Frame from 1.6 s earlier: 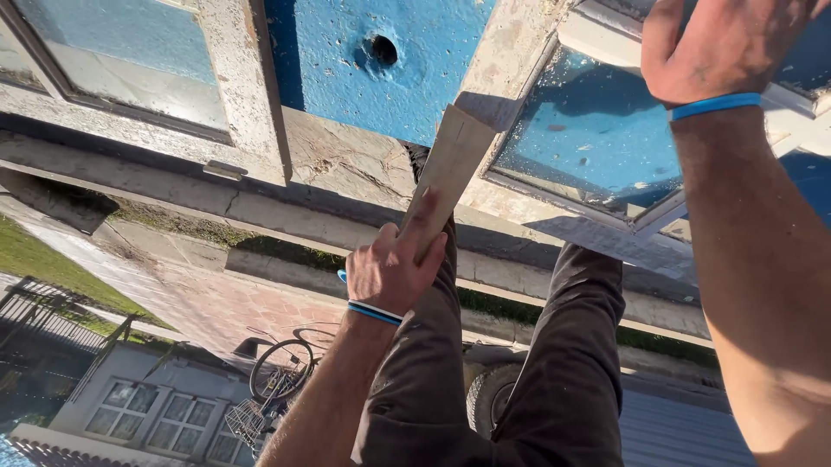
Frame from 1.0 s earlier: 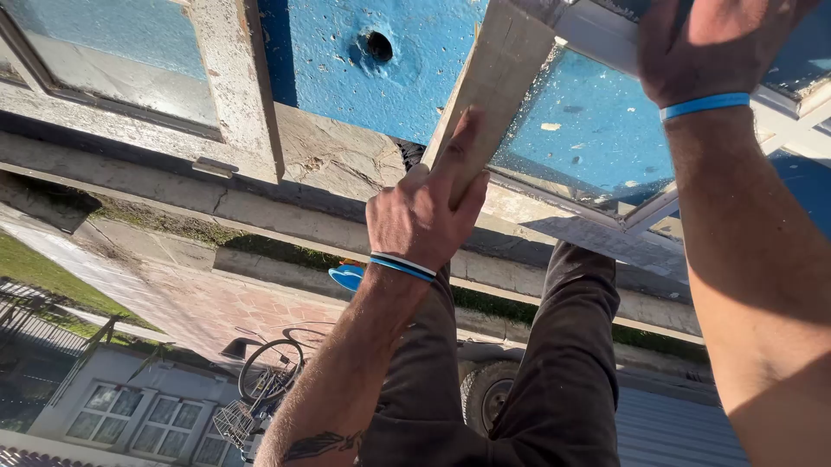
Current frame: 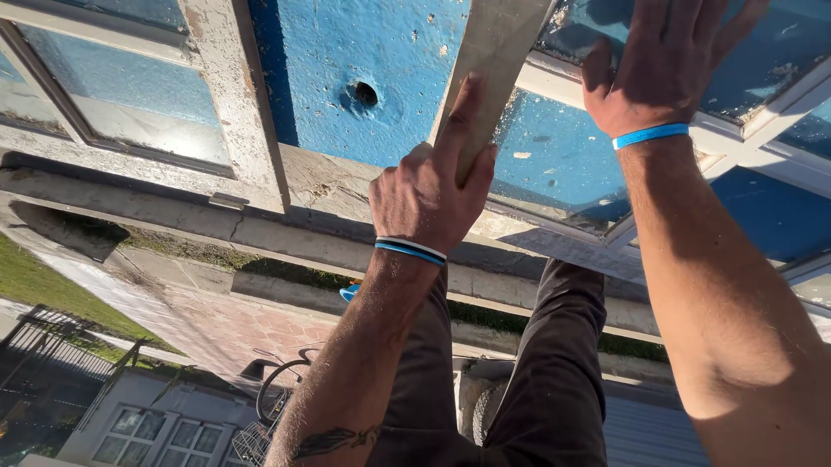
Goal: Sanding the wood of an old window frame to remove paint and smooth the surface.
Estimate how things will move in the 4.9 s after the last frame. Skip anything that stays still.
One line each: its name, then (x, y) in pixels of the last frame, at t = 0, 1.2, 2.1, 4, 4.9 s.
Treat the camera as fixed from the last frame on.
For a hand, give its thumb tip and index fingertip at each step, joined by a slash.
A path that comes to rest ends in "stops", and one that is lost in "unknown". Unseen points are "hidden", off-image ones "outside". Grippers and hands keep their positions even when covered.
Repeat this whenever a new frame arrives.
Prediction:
flat wooden sanding block: (480, 84) outside (455, 204) (308, 312) (343, 268)
left hand: (489, 153)/(465, 88) (544, 79)/outside (464, 251)/(444, 196) (319, 348)/(304, 316) (346, 306)/(331, 271)
right hand: (604, 39)/outside (601, 39)/outside (613, 23)/outside (662, 128)/(673, 129) (363, 269)/(339, 246)

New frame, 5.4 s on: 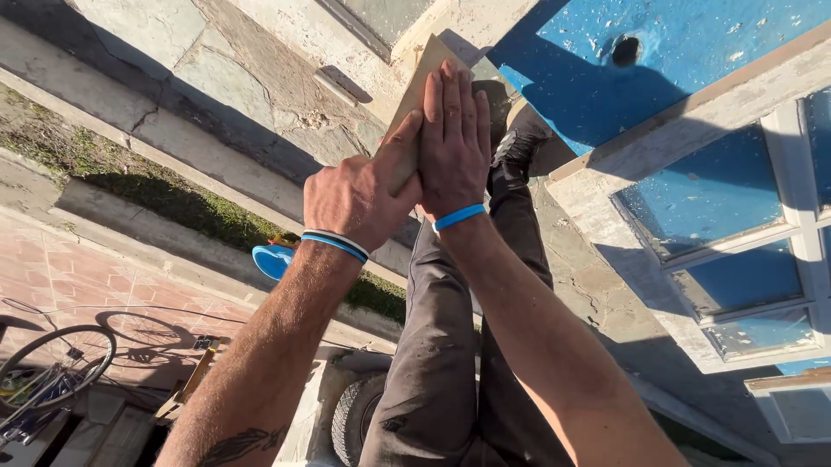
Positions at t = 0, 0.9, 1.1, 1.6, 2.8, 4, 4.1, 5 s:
flat wooden sanding block: (418, 117) (441, 98) (531, 32) (541, 55) (541, 43) (537, 50) (527, 65) (540, 66)
left hand: (410, 171)/(411, 114) (421, 167)/(435, 105) (521, 81)/outside (526, 105)/(546, 25) (520, 107)/(548, 23) (506, 125)/(531, 42) (501, 136)/(527, 54) (515, 134)/(537, 55)
right hand: (420, 118)/(432, 76) (443, 95)/(462, 46) outside (522, 23)/outside (547, 24)/outside (528, 36)/outside (522, 56)/(561, 11) (535, 52)/(571, 12)

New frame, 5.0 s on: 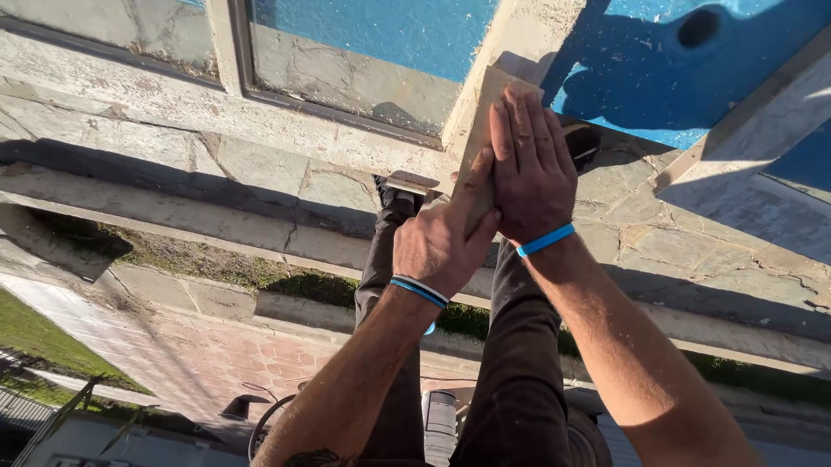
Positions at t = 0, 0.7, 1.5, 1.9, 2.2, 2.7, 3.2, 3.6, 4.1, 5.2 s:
flat wooden sanding block: (490, 153) (482, 154) (505, 128) (503, 152) (507, 146) (516, 133) (501, 130) (489, 155) (520, 124) (503, 205)
left hand: (491, 214)/(480, 150) (488, 218)/(474, 155) (511, 193)/(501, 127) (501, 219)/(494, 153) (506, 217)/(499, 149) (519, 198)/(510, 129) (504, 202)/(493, 134) (496, 216)/(482, 151) (528, 196)/(515, 128) (513, 258)/(503, 204)
right hand: (488, 137)/(494, 105) (481, 139)/(485, 109) (502, 104)/(517, 69) (500, 136)/(506, 103) (504, 134)/(513, 95) (483, 118)/(519, 73) (498, 113)/(505, 79) (488, 119)/(490, 93) (520, 79)/(519, 59) (494, 182)/(506, 152)

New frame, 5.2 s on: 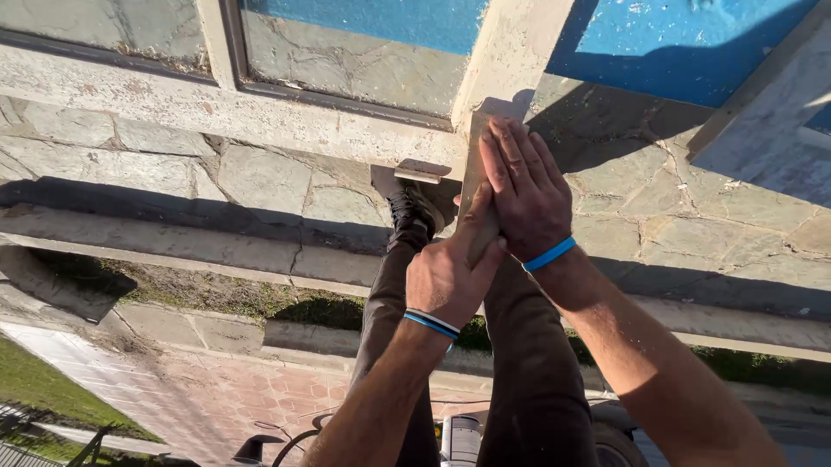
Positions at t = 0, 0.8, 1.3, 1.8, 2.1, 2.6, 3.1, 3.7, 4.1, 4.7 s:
flat wooden sanding block: (483, 191) (490, 170) (473, 213) (481, 175) (469, 211) (453, 229) (459, 199) (461, 179) (476, 178) (502, 167)
left hand: (496, 247)/(482, 189) (497, 234)/(486, 176) (483, 265)/(472, 213) (492, 240)/(480, 186) (453, 277)/(443, 216) (457, 297)/(433, 239) (461, 278)/(434, 218) (465, 255)/(440, 193) (476, 261)/(453, 196) (504, 247)/(485, 183)
right hand: (473, 169)/(483, 135) (489, 137)/(487, 117) (479, 185)/(474, 165) (482, 138)/(476, 124) (470, 166)/(471, 141) (457, 192)/(448, 167) (461, 152)/(453, 136) (440, 145)/(463, 111) (487, 128)/(473, 110) (517, 109)/(509, 93)

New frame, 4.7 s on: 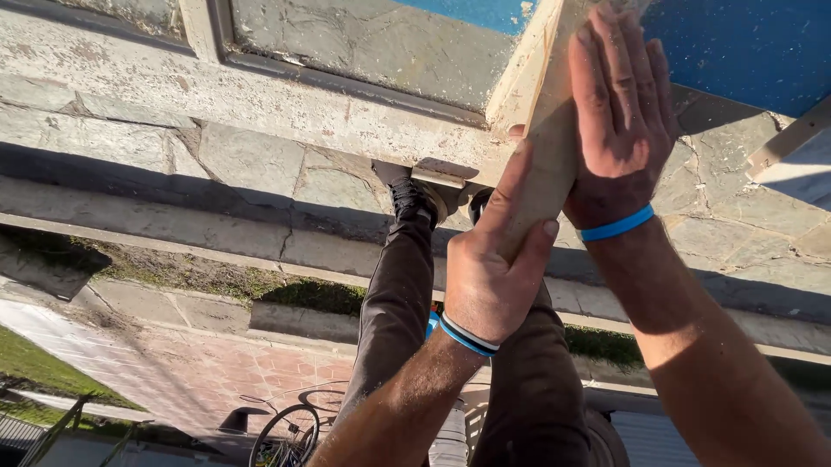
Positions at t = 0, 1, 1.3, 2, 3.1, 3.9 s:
flat wooden sanding block: (545, 136) (518, 136) (542, 111) (515, 158) (500, 195) (495, 183)
left hand: (539, 234)/(525, 157) (515, 235)/(495, 150) (533, 219)/(513, 132) (508, 253)/(491, 171) (495, 278)/(476, 205) (501, 265)/(473, 196)
right hand: (565, 63)/(566, 39) (532, 73)/(530, 31) (557, 40)/outside (527, 108)/(533, 65) (501, 159)/(509, 118) (498, 122)/(490, 100)

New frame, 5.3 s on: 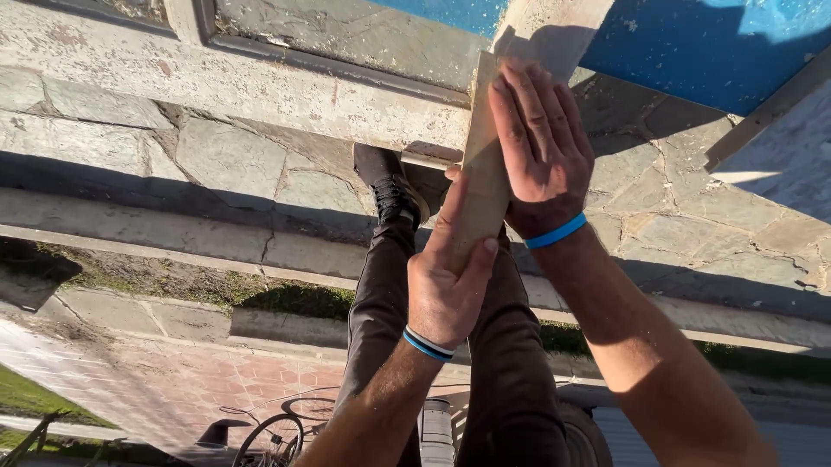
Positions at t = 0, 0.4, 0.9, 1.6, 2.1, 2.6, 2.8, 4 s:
flat wooden sanding block: (488, 166) (502, 176) (521, 145) (543, 168) (535, 220) (650, 173) (658, 157) (646, 53)
left hand: (488, 251)/(464, 182) (491, 258)/(480, 189) (510, 226)/(497, 149) (530, 252)/(522, 175) (541, 270)/(525, 194) (631, 282)/(611, 175) (615, 283)/(618, 171) unknown
right hand: (493, 106)/(487, 85) (465, 157)/(520, 97) (518, 108)/(542, 54) (521, 144)/(569, 81) (532, 169)/(555, 120) (667, 206)/(709, 138) (632, 149)/(683, 105) (602, 74)/outside

